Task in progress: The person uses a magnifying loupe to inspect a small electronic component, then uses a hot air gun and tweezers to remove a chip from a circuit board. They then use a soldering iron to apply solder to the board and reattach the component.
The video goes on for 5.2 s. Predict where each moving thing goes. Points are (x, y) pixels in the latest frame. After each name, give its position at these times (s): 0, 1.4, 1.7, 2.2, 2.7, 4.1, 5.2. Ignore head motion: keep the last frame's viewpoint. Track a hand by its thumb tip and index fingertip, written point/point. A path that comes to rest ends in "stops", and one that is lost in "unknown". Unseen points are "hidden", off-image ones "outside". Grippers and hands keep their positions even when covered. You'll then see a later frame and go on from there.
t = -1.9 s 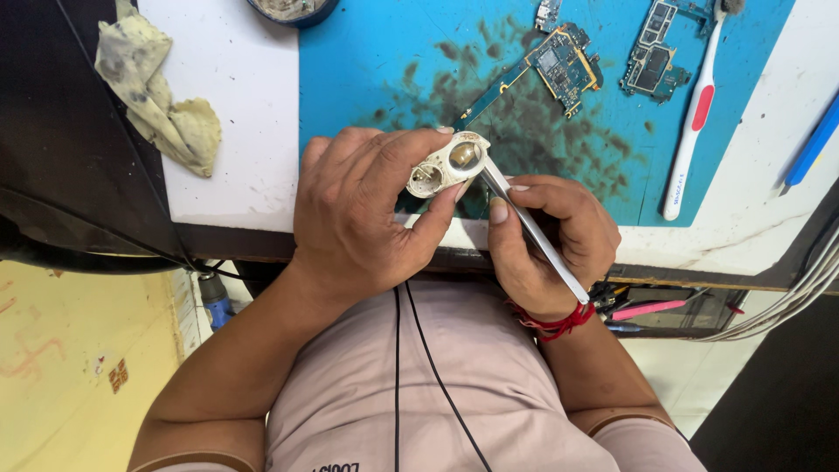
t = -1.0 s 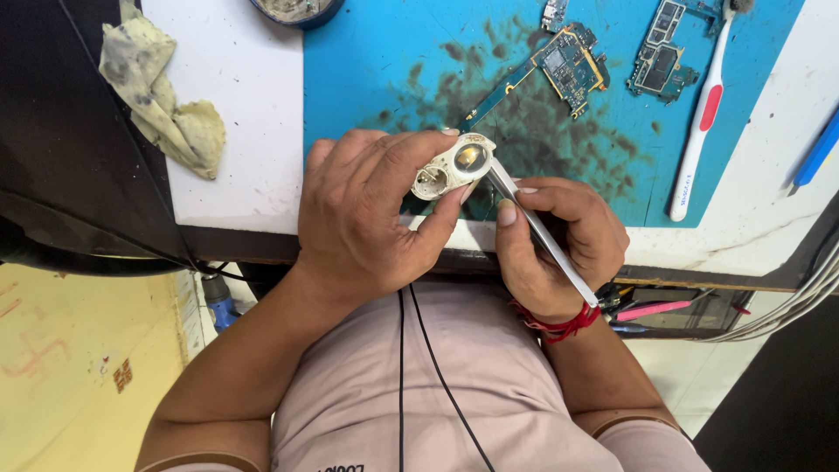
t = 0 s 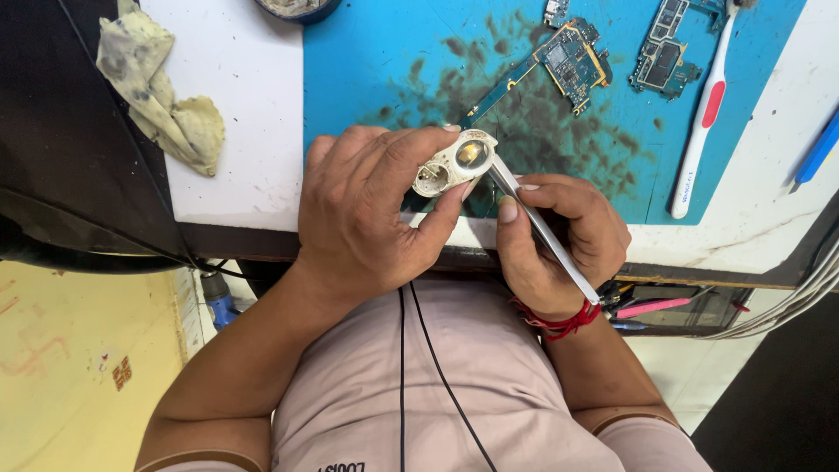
white folding magnifying loupe: (454, 163) (451, 162) (440, 160) (351, 71) stops
metal tweezers: (543, 227) (541, 223) (542, 219) (548, 209) (560, 244) (462, 262) outside
black and yellow hot air gun: hidden hidden hidden hidden outside (83, 266) (437, 390)
left hand: (468, 184)/(452, 132) (465, 181)/(450, 132) (454, 176)/(433, 122) (165, 189)/(63, 181) outside (138, 450)/(7, 369) outside/(241, 465)
right hand: (510, 198)/(532, 192) (509, 196)/(531, 191) (514, 193)/(534, 186) (526, 188)/(547, 181) (533, 241)/(535, 215) (408, 236)/(392, 228) outside

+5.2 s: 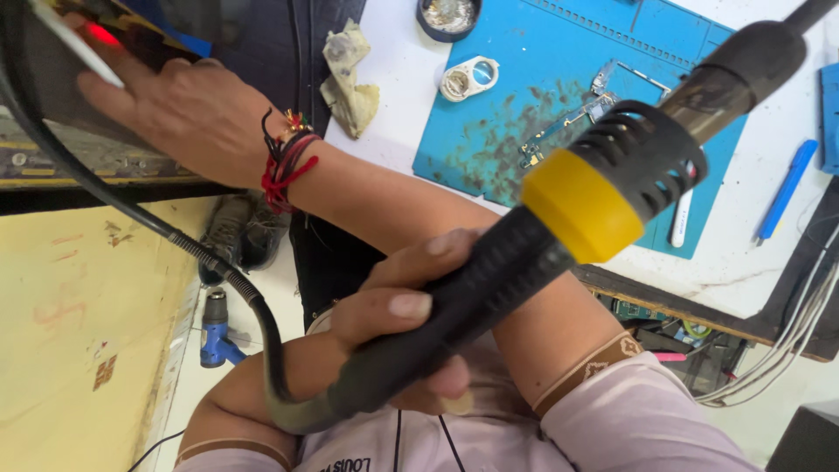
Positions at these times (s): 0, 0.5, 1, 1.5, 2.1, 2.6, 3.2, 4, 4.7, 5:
metal tweezers: (79, 46) (481, 247) (623, 204) (582, 156) (584, 152) (616, 197) (552, 232) stops
black and yellow hot air gun: (551, 236) (344, 217) (444, 155) (502, 126) (497, 120) (513, 129) (509, 130) (512, 133) stops
blue circuit board with long narrow arm: (598, 110) (598, 110) (598, 110) (543, 150) (535, 141) (579, 138) stops
left hand: (445, 386)/(405, 296) (494, 237)/(459, 194) (514, 110)/(470, 130) (486, 44)/(448, 59) (480, 60)/(441, 60) (498, 67)/(459, 56) (495, 69)/(464, 58) (492, 79)/(468, 73) (485, 83)/(467, 82) (485, 83)/(468, 86)
right hand: (149, 107)/(82, 74) (458, 267)/(446, 245) (595, 208)/(604, 182) (566, 155)/(569, 131) (569, 152)/(570, 124) (601, 201)/(621, 167) (539, 219)/(547, 206) stops

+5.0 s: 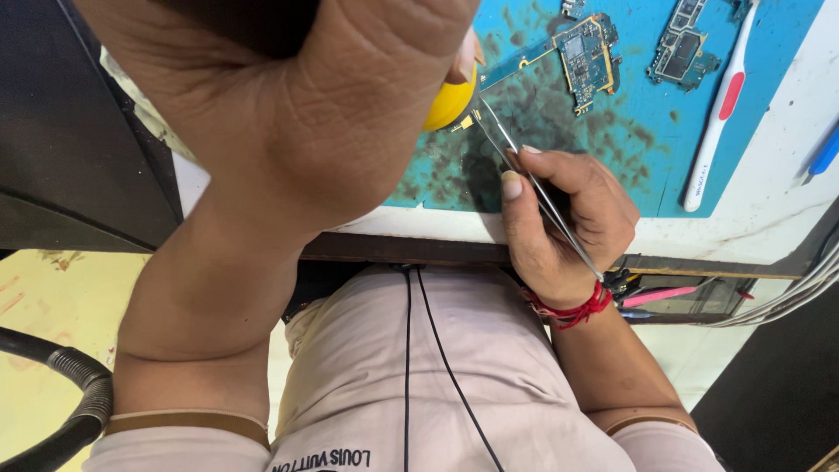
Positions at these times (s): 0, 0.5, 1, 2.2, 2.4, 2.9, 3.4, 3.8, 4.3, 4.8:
metal tweezers: (537, 190) (608, 180) (615, 175) (623, 181) (625, 183) (631, 178) (638, 174) (620, 164) (610, 166) (585, 166)
black and yellow hot air gun: (443, 100) (444, 91) (454, 94) (440, 88) (425, 80) (318, 163) hidden hidden hidden hidden
left hand: (376, 23)/(353, 29) (368, 22)/(358, 31) (363, 28)/(363, 39) (333, 36)/(363, 60) (314, 37)/(347, 61) (92, 228)/(162, 213) outside outside (308, 222)/(286, 205) (373, 75)/(329, 12)
right hand: (517, 173)/(530, 160) (611, 180)/(622, 161) (622, 180)/(634, 159) (625, 187)/(638, 166) (631, 190)/(641, 167) (638, 191)/(650, 161) (641, 179)/(657, 144) (621, 165)/(638, 136) (608, 168)/(627, 137) (576, 163)/(594, 139)

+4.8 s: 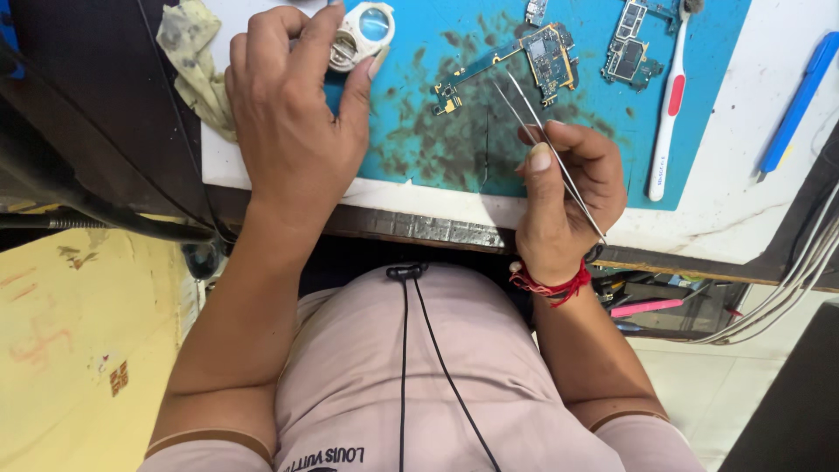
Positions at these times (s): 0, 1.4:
white folding magnifying loupe: (361, 37) (443, 105)
metal tweezers: (551, 155) (527, 173)
left hand: (371, 75)/(337, 21) (446, 138)/(427, 87)
right hand: (543, 152)/(556, 132) (499, 148)/(512, 138)

